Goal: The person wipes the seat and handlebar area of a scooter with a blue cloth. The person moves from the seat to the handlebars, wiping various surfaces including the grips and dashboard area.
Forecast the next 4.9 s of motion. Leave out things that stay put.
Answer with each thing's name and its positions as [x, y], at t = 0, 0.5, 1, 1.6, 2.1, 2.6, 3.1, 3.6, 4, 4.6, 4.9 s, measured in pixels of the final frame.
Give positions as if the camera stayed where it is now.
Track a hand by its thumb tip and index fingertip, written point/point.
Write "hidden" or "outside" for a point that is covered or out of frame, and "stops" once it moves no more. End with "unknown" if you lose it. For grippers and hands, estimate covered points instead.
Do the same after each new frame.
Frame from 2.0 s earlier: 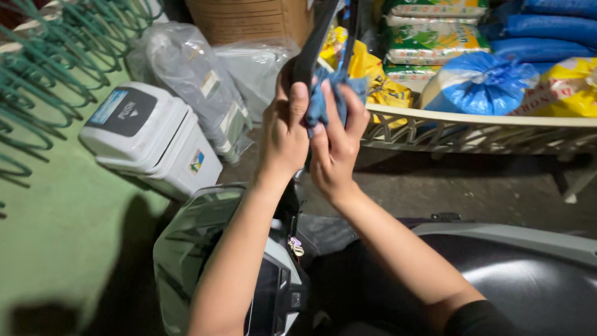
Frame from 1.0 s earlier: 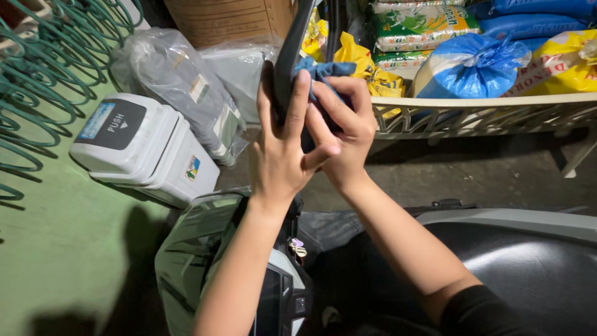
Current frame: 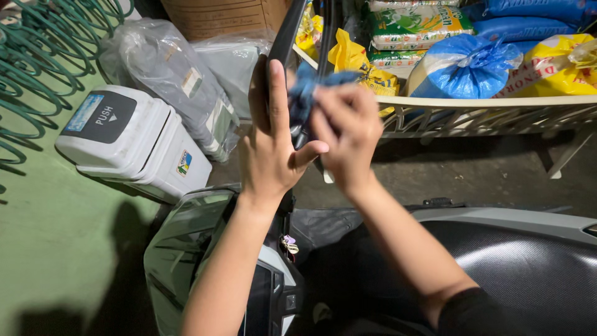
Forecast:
blue cloth: [312, 88] [311, 58] [321, 38] [339, 31] [321, 31] [314, 61] [311, 86] [306, 91] [327, 41] [313, 71] [327, 161]
left hand: [325, 148]/[270, 72] [321, 151]/[268, 72] [321, 153]/[272, 72] [319, 151]/[267, 74] [290, 130]/[273, 65] [291, 132]/[273, 68] [291, 137]/[272, 69] [287, 137]/[272, 70] [276, 139]/[277, 73] [262, 142]/[269, 73] [179, 130]/[210, 91]
right hand: [318, 106]/[319, 90] [299, 92]/[301, 69] [331, 25]/[336, 11] [324, 11]/[335, 1] [312, 73]/[309, 48] [309, 104]/[304, 72] [295, 122]/[307, 102] [296, 133]/[304, 102] [322, 70]/[338, 35] [308, 101]/[319, 68] [334, 178]/[338, 139]

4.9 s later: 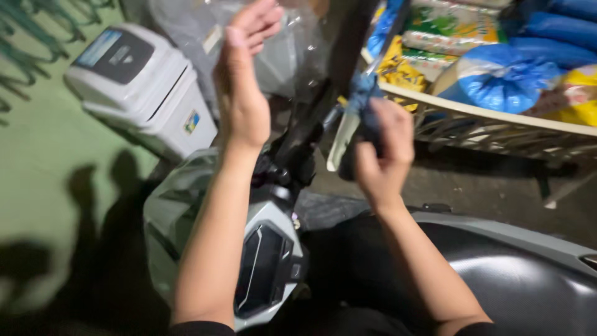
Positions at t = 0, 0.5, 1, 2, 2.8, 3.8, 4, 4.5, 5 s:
blue cloth: [366, 117] [288, 135] [254, 206] [241, 220] [301, 140] [214, 306] [220, 323] [225, 304] [225, 326]
left hand: [240, 38]/[273, 7] [241, 119]/[241, 92] [203, 166]/[202, 133] [183, 217]/[169, 189] [259, 213]/[247, 182] [161, 265]/[145, 240] [176, 335]/[153, 307] outside outside
right hand: [368, 136]/[385, 94] [318, 84]/[290, 90] [246, 236]/[245, 199] [198, 248]/[184, 224] [277, 161]/[274, 145] outside outside/[217, 324] [247, 332]/[233, 310] outside

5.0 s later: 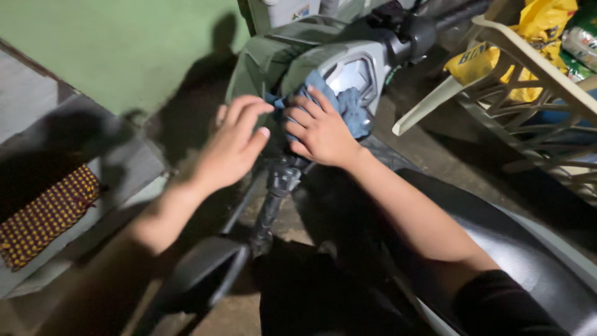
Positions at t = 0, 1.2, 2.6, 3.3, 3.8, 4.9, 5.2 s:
blue cloth: [334, 103] [288, 118] [330, 102] [351, 59] [320, 78] [364, 57] [313, 130]
left hand: [265, 130]/[268, 105] [291, 144]/[293, 117] [319, 109]/[306, 71] [219, 73]/[217, 52] [244, 91]/[248, 72] [291, 100]/[296, 74] [320, 96]/[328, 66]
right hand: [291, 144]/[290, 127] [365, 114]/[361, 107] [412, 131]/[410, 119] [290, 78]/[298, 68] [281, 126]/[286, 105] [351, 78]/[378, 51] [302, 160]/[306, 129]

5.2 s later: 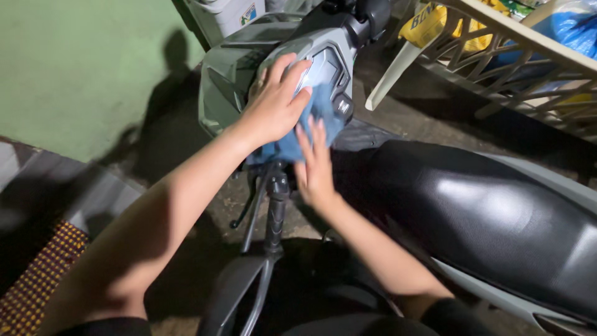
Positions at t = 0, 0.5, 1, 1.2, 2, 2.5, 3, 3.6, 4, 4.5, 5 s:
blue cloth: [306, 129] [331, 73] [335, 55] [314, 38] [276, 88] [294, 91] [307, 53] [304, 98] [291, 148] [288, 186] [298, 178]
left hand: [307, 94]/[307, 65] [300, 104]/[285, 61] [303, 113]/[284, 64] [282, 94]/[269, 51] [203, 107]/[187, 60] [231, 112]/[228, 80] [264, 117]/[263, 89] [262, 116]/[263, 92] [237, 133]/[245, 115] [253, 180]/[252, 161] [281, 226]/[266, 204]
right hand: [302, 161]/[300, 129] [323, 83]/[334, 48] [335, 78]/[341, 41] [308, 40]/[309, 29] [261, 136]/[246, 112] [266, 142]/[249, 119] [288, 83]/[281, 57] [310, 141]/[306, 113] [289, 178]/[297, 155] [273, 209]/[271, 191] [281, 207]/[294, 177]

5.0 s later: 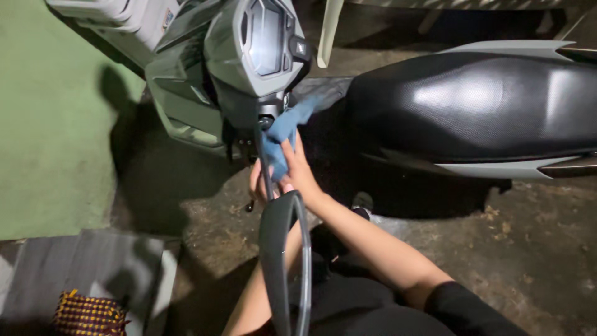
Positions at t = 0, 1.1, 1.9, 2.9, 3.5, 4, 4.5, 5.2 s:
blue cloth: [285, 135] [281, 23] outside outside outside outside outside outside
left hand: [287, 180]/[264, 165] [320, 66]/[297, 46] outside outside outside outside outside outside
right hand: [281, 170]/[280, 135] [282, 57]/[282, 9] outside outside outside outside outside outside

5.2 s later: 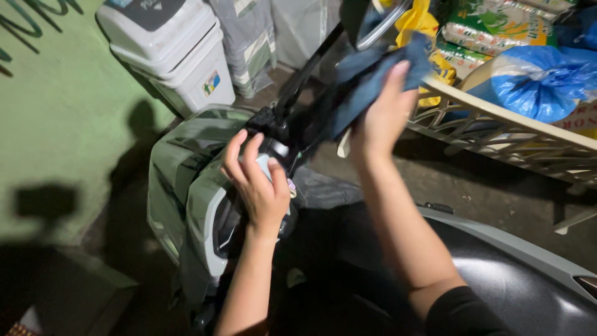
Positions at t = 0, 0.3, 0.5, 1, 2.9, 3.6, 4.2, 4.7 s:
blue cloth: [373, 79] [362, 11] outside [420, 16] hidden outside [389, 24] [372, 7]
left hand: [275, 156]/[259, 131] [342, 37]/outside outside [352, 11]/outside [351, 12]/outside [351, 13]/outside [347, 11]/outside [296, 11]/outside
right hand: [399, 66]/[386, 62] outside outside outside unknown

